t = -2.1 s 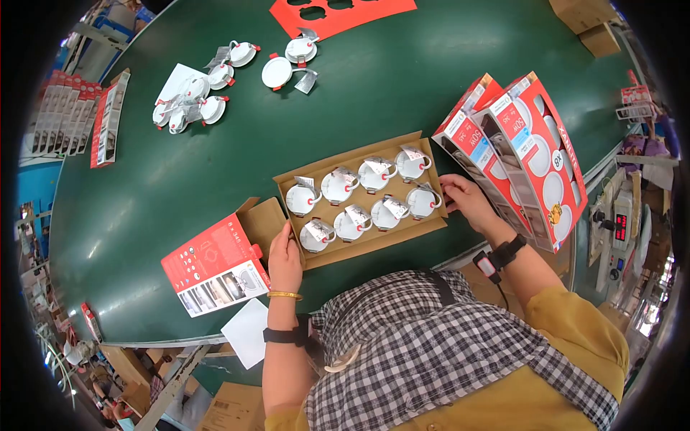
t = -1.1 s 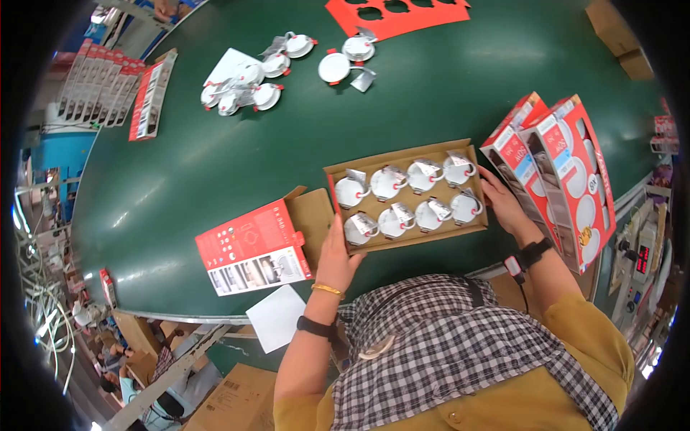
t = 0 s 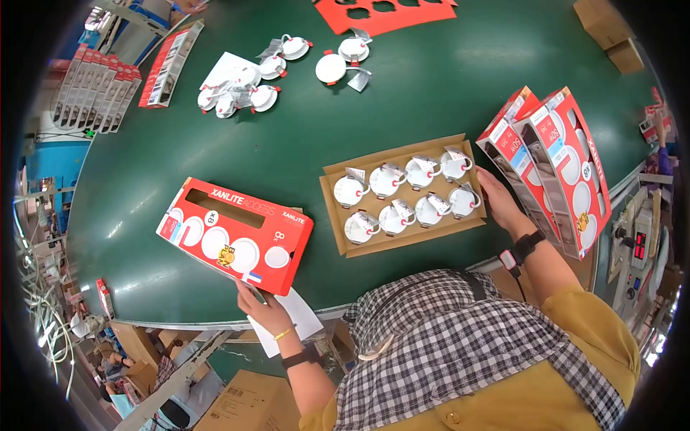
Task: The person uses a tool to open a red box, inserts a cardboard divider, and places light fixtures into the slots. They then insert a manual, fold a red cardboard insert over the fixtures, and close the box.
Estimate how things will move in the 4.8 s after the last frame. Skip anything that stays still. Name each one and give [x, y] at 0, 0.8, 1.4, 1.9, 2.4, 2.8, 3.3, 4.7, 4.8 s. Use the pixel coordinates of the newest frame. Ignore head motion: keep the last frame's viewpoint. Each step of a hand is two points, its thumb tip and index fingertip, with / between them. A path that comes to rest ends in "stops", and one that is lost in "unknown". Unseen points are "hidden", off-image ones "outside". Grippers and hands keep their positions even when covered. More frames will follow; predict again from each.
red cardboard tray with eight white lights: [404, 195] [402, 195] [399, 195] [401, 197] [395, 202] [397, 202] [412, 218] [413, 207] [411, 207]
left hand: [262, 287]/[232, 279] [354, 259]/[328, 225] [342, 253]/[323, 220] [347, 251]/[323, 216] [378, 251]/[376, 232] [381, 247]/[376, 238] [391, 201]/[378, 190] [325, 197]/[319, 186] [322, 231]/[312, 220]
right hand: [479, 172]/[468, 168] [473, 177]/[471, 149] [466, 168]/[458, 150] [461, 164]/[456, 144] [450, 176]/[453, 155] [433, 169]/[426, 160] [470, 221]/[459, 231] [479, 195]/[482, 166] [465, 187]/[465, 157]

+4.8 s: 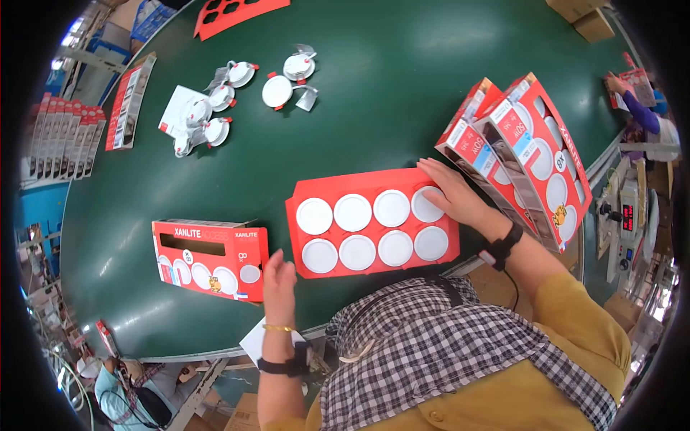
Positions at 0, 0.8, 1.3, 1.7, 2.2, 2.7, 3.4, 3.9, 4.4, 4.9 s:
red cardboard tray with eight white lights: [373, 226] [351, 244] [338, 258] [349, 262] [352, 262] [352, 263] [353, 266] [353, 258] [357, 251] [337, 258]
red Xanlite box: [209, 260] [209, 260] [197, 264] [216, 261] [225, 267] [226, 267] [234, 281] [286, 262] [289, 253] [303, 258]
left hand: [289, 262]/[279, 250] [294, 289]/[264, 271] [249, 280]/[229, 262] [258, 283]/[254, 264] [276, 288]/[272, 269] [274, 290]/[270, 273] [287, 293]/[286, 275] [359, 283]/[352, 259] [365, 275]/[355, 251] [378, 277]/[370, 255]
right hand: [427, 197]/[424, 166] [392, 211]/[392, 203] [377, 223]/[376, 213] [376, 226]/[375, 216] [376, 225]/[375, 215] [376, 225]/[375, 216] [377, 226]/[376, 218] [377, 222]/[378, 214] [444, 227]/[440, 219] [407, 250]/[400, 232]

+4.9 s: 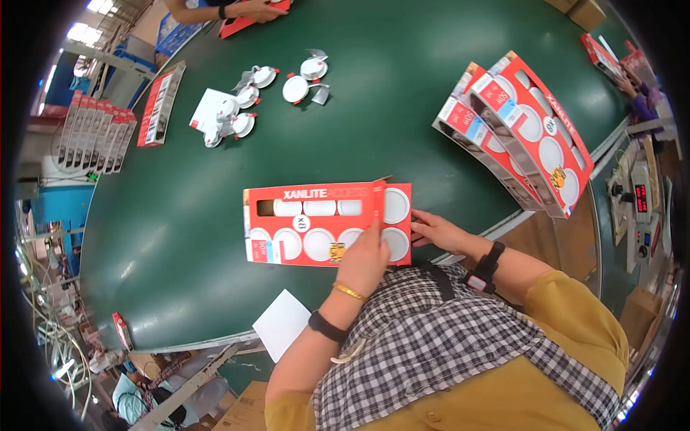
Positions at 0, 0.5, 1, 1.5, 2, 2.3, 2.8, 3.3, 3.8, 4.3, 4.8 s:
red cardboard tray with eight white lights: [343, 223] [332, 213] [331, 210] [339, 194] [377, 180] [381, 194] [384, 202] [381, 204] [378, 200] [371, 205] [362, 213]
red Xanlite box: [313, 224] [308, 219] [309, 219] [308, 211] [305, 214] [316, 219] [319, 224] [321, 224] [323, 224] [322, 222] [313, 226]
left hand: [382, 242]/[374, 221] [288, 238]/[281, 221] [249, 228]/[249, 230] [253, 234]/[260, 238] [226, 243]/[237, 230] [242, 252]/[258, 244] [255, 246]/[254, 242] [258, 247]/[262, 242] [260, 247]/[262, 242] [313, 260]/[295, 244] [382, 276]/[367, 249]
right hand: [411, 222]/[406, 209] [401, 213]/[402, 198] [388, 217]/[385, 202] [394, 193]/[386, 174] [410, 191]/[377, 166] [412, 196]/[387, 194] [402, 190]/[401, 175] [395, 196]/[392, 185] [383, 200]/[375, 194] [399, 192]/[405, 183] [391, 198]/[372, 158]

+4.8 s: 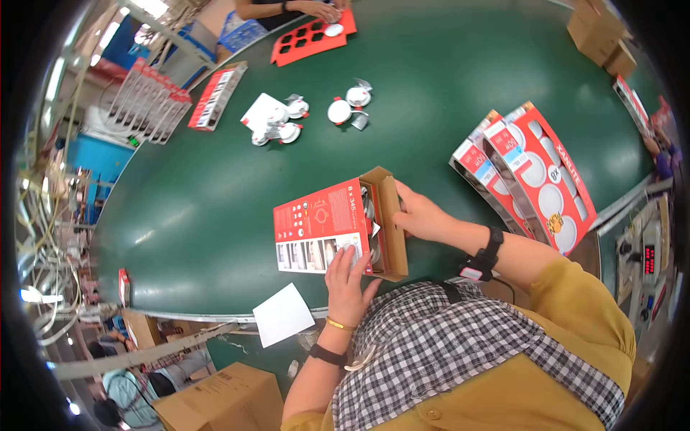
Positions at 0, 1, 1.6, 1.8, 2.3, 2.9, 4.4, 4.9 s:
red cardboard tray with eight white lights: [372, 226] [302, 227] [207, 234] stops
red Xanlite box: [328, 227] [299, 239] [261, 331] [261, 331] [261, 331] [261, 331] [308, 236] [312, 240]
white paper manual: [284, 315] [286, 310] [238, 276] [218, 287] [229, 272] [204, 249] [255, 199] [265, 199]
left hand: [377, 284]/[367, 255] [276, 339]/[273, 325] [215, 335]/[215, 320] [207, 339]/[206, 322] [213, 318]/[214, 296] [236, 320]/[213, 313] [310, 246]/[287, 247] [314, 248]/[288, 250]
right hand: [395, 216]/[388, 181] [293, 200]/[284, 155] [201, 306]/[187, 271] [190, 304]/[178, 270] [194, 281]/[181, 259] [148, 270]/[112, 194] [233, 227]/[177, 227] [228, 201]/[192, 201]

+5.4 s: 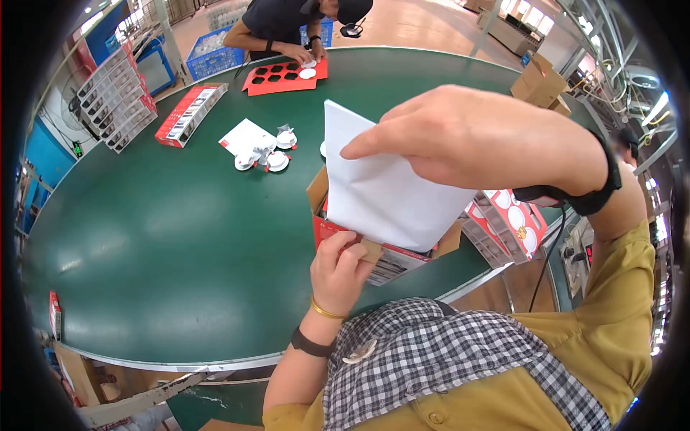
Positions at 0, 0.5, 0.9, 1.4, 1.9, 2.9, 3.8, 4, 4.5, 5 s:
red cardboard tray with eight white lights: [342, 200] [342, 200] [342, 200] [342, 200] [342, 200] [427, 246] hidden hidden hidden hidden
red Xanlite box: [377, 246] [376, 236] [375, 232] [372, 232] [385, 239] [409, 250] [424, 271] [425, 272] stops
white paper manual: [390, 183] [375, 215] [356, 224] hidden hidden hidden hidden hidden hidden hidden
left hand: [374, 253]/[360, 252] [370, 252]/[362, 246] [367, 254]/[362, 247] [370, 254]/[364, 248] [357, 256]/[356, 230] [339, 258]/[326, 233] [376, 274]/[386, 243] [405, 277]/[411, 245] [410, 265]/[428, 235] [392, 279]/[423, 253]
right hand: [421, 160]/[363, 154] [412, 232]/[362, 197] [394, 235]/[392, 228] [394, 237]/[384, 232] [468, 248]/[464, 215] [444, 223]/[432, 195] [449, 269]/[441, 242] [450, 267]/[449, 245] [430, 286]/[428, 272] [453, 269]/[455, 255]

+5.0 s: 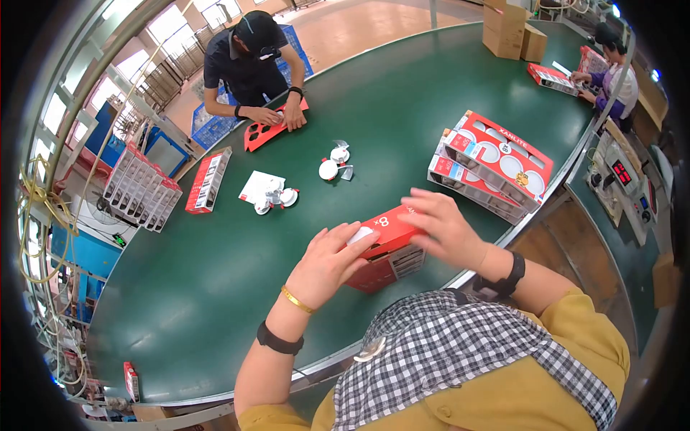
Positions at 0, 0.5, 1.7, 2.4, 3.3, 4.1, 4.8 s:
red Xanlite box: [386, 250] [376, 249] [373, 249] [367, 256] [373, 251] [376, 262] [379, 257]
left hand: [360, 263]/[374, 235] [332, 269]/[341, 242] [339, 279]/[317, 240] [338, 276]/[315, 243] [338, 266]/[315, 246] [353, 285]/[329, 250] [333, 282]/[345, 264]
right hand: [414, 241]/[404, 228] [417, 236]/[403, 218] [411, 219]/[406, 202] [400, 242]/[356, 219] [400, 247]/[375, 232] [402, 257]/[382, 243] [426, 252]/[410, 232]

